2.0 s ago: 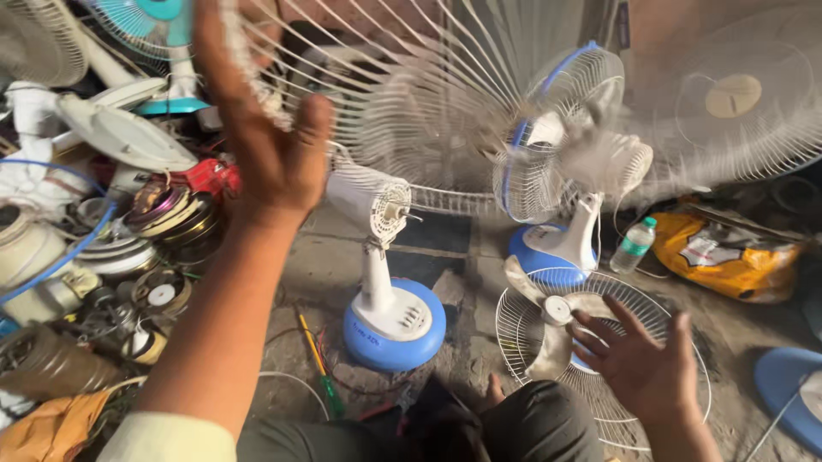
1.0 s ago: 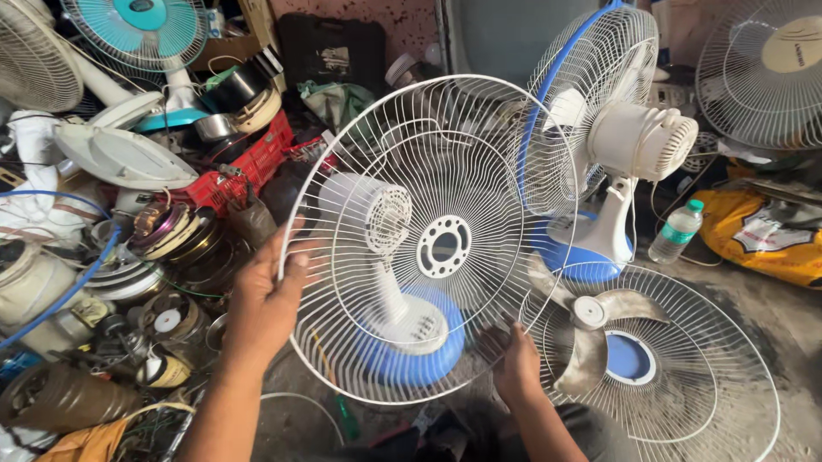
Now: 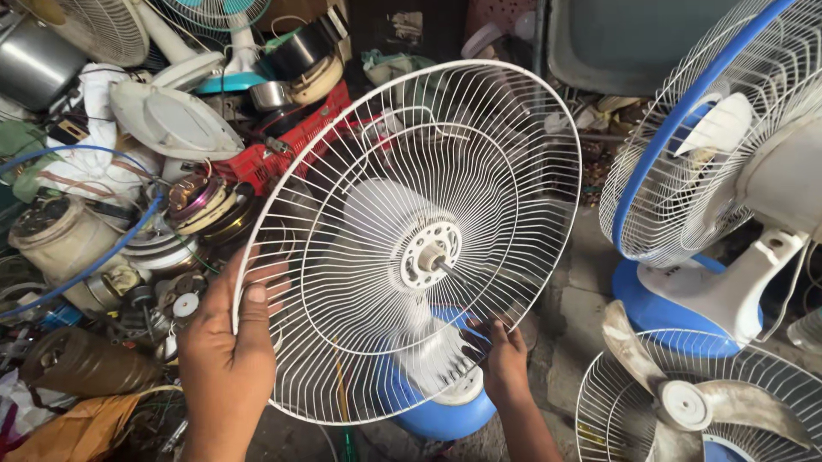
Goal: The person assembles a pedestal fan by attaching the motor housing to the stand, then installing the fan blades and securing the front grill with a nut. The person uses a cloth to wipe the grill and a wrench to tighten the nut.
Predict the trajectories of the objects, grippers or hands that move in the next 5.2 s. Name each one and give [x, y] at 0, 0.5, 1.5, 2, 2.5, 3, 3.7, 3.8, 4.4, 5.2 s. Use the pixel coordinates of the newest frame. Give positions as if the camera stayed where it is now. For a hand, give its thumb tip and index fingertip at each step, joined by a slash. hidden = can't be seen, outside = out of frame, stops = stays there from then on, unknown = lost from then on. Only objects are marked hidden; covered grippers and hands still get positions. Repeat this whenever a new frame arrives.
white wire rear fan grill: [419, 246] [421, 248] [417, 252] [421, 244] [421, 243] [416, 240] [427, 222] [424, 237] [412, 290] [405, 254]
left hand: [259, 289]/[253, 247] [263, 303]/[254, 245] [272, 311]/[267, 264] [276, 272]/[275, 219] [278, 263]/[274, 219] [277, 270]/[275, 210] [254, 271]/[247, 214] [245, 276]/[246, 223] [250, 291]/[260, 284] [276, 264]/[256, 208]
right hand: [498, 323]/[489, 315] [487, 316]/[479, 311] [489, 310]/[483, 308] [489, 312]/[483, 310] [494, 315]/[488, 314] [482, 310]/[475, 311] [512, 296]/[526, 286] [517, 308]/[523, 301] outside outside

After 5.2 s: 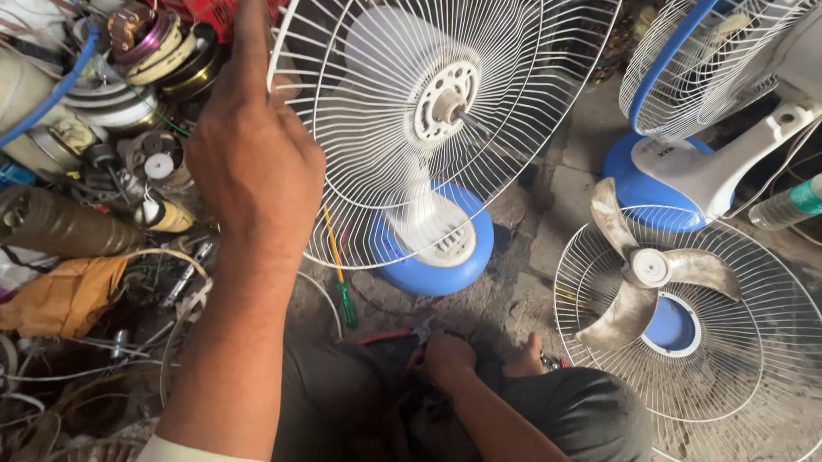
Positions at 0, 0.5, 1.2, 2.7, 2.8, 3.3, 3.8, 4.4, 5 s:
white wire rear fan grill: [439, 96] [447, 110] [451, 75] [443, 71] stops
white plastic lock nut: [443, 343] [434, 332] [515, 177] [452, 116] stops
left hand: [276, 105]/[246, 9] [284, 108]/[269, 39] [269, 102]/outside [267, 121]/outside [268, 121]/outside [266, 124]/outside [266, 124]/outside [267, 125]/outside [265, 132]/outside
right hand: [420, 365]/[440, 350] [426, 342]/[443, 300] [492, 196]/[526, 166] [441, 123]/[497, 90] [432, 133]/[488, 90] [457, 128]/[486, 115] [441, 131]/[492, 65] [437, 149]/[507, 64] [439, 129]/[478, 82]

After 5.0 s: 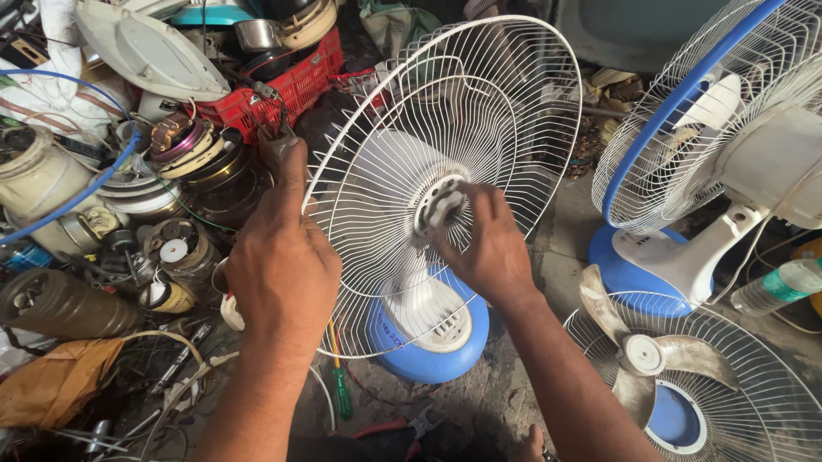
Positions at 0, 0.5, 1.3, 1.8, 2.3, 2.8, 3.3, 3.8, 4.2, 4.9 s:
white wire rear fan grill: [439, 186] [434, 186] [428, 192] [426, 194] [423, 196] [418, 196] [419, 206] [419, 191] [425, 192] [432, 194]
left hand: [305, 223]/[290, 139] [304, 222]/[290, 139] [303, 224]/[285, 142] [299, 226]/[282, 144] [297, 225]/[278, 145] [296, 224]/[279, 143] [289, 226]/[272, 146] [289, 223]/[263, 160] [434, 240]/[441, 193] [423, 224]/[439, 181]
right hand: [436, 220]/[465, 186] [451, 200]/[466, 203] [442, 202]/[462, 200] [435, 219]/[460, 197] [433, 219]/[459, 197] [417, 217]/[451, 204] [412, 217]/[451, 195] [409, 230]/[448, 167] [440, 221]/[452, 167] [444, 230]/[465, 193]

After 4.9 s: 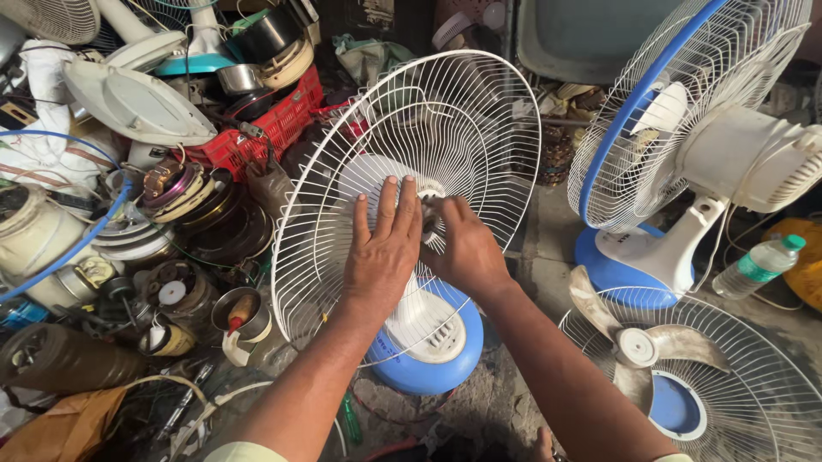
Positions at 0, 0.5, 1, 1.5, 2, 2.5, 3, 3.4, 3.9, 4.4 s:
left hand: [404, 237]/[415, 197] [404, 237]/[413, 196] [404, 237]/[414, 198] [408, 227]/[412, 193] [406, 232]/[431, 188] [411, 228]/[430, 186] [409, 227]/[433, 188] [416, 228]/[436, 187] stops
right hand: [423, 241]/[440, 206] [436, 215]/[449, 220] [442, 204]/[432, 228] [423, 213]/[435, 214] [422, 229]/[441, 205] [420, 238]/[433, 197] [439, 202]/[432, 217] [419, 235]/[437, 200] [415, 220]/[438, 206] [435, 198]/[444, 199]

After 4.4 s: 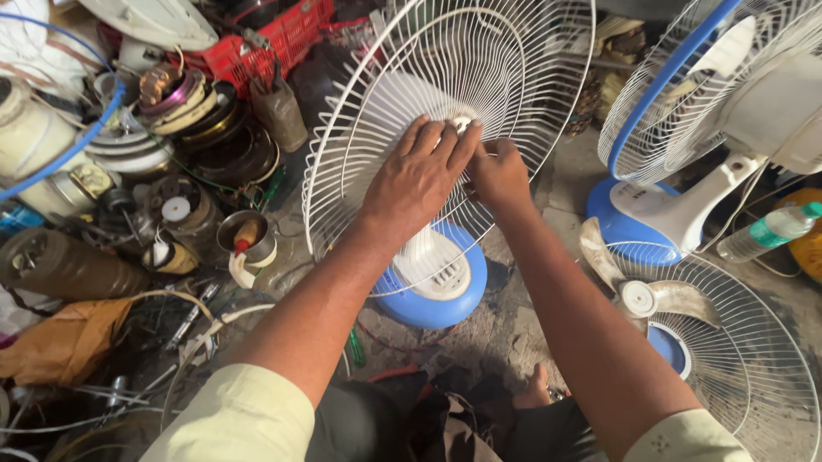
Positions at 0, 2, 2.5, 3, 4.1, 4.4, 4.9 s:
white wire rear fan grill: [450, 131] [402, 177] [423, 116] [428, 123] [427, 105] [441, 95] [450, 108]
left hand: [448, 163]/[472, 118] [425, 167]/[433, 137] [392, 4]/outside [391, 29]/outside [409, 8]/outside [407, 18]/outside [402, 17]/[386, 26]
right hand: [467, 138]/[475, 140] [455, 169]/[440, 155] [445, 165]/[422, 151] [413, 182]/[450, 177] [445, 164]/[422, 148] [452, 175]/[429, 155] [447, 178]/[423, 170]

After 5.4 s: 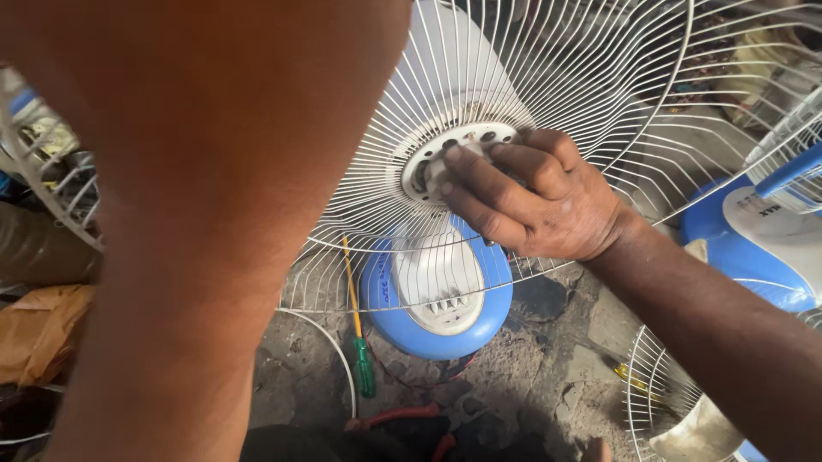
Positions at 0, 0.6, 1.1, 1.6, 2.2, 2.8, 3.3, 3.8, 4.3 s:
white wire rear fan grill: [465, 122] [438, 131] [386, 177] [407, 123] [438, 112] [468, 79] [420, 130] [364, 232] [364, 232]
white plastic lock nut: [460, 172] [450, 208] [412, 210] [437, 194] [448, 178] [459, 168] [419, 183] [435, 200] [456, 179]
right hand: [464, 198]/[447, 188] [414, 215]/[487, 193] [450, 230]/[377, 243] [453, 215]/[438, 226] [454, 200]/[433, 198] [460, 186]/[440, 184] [444, 224]/[418, 195] [469, 225]/[479, 191] [466, 180]/[482, 180]

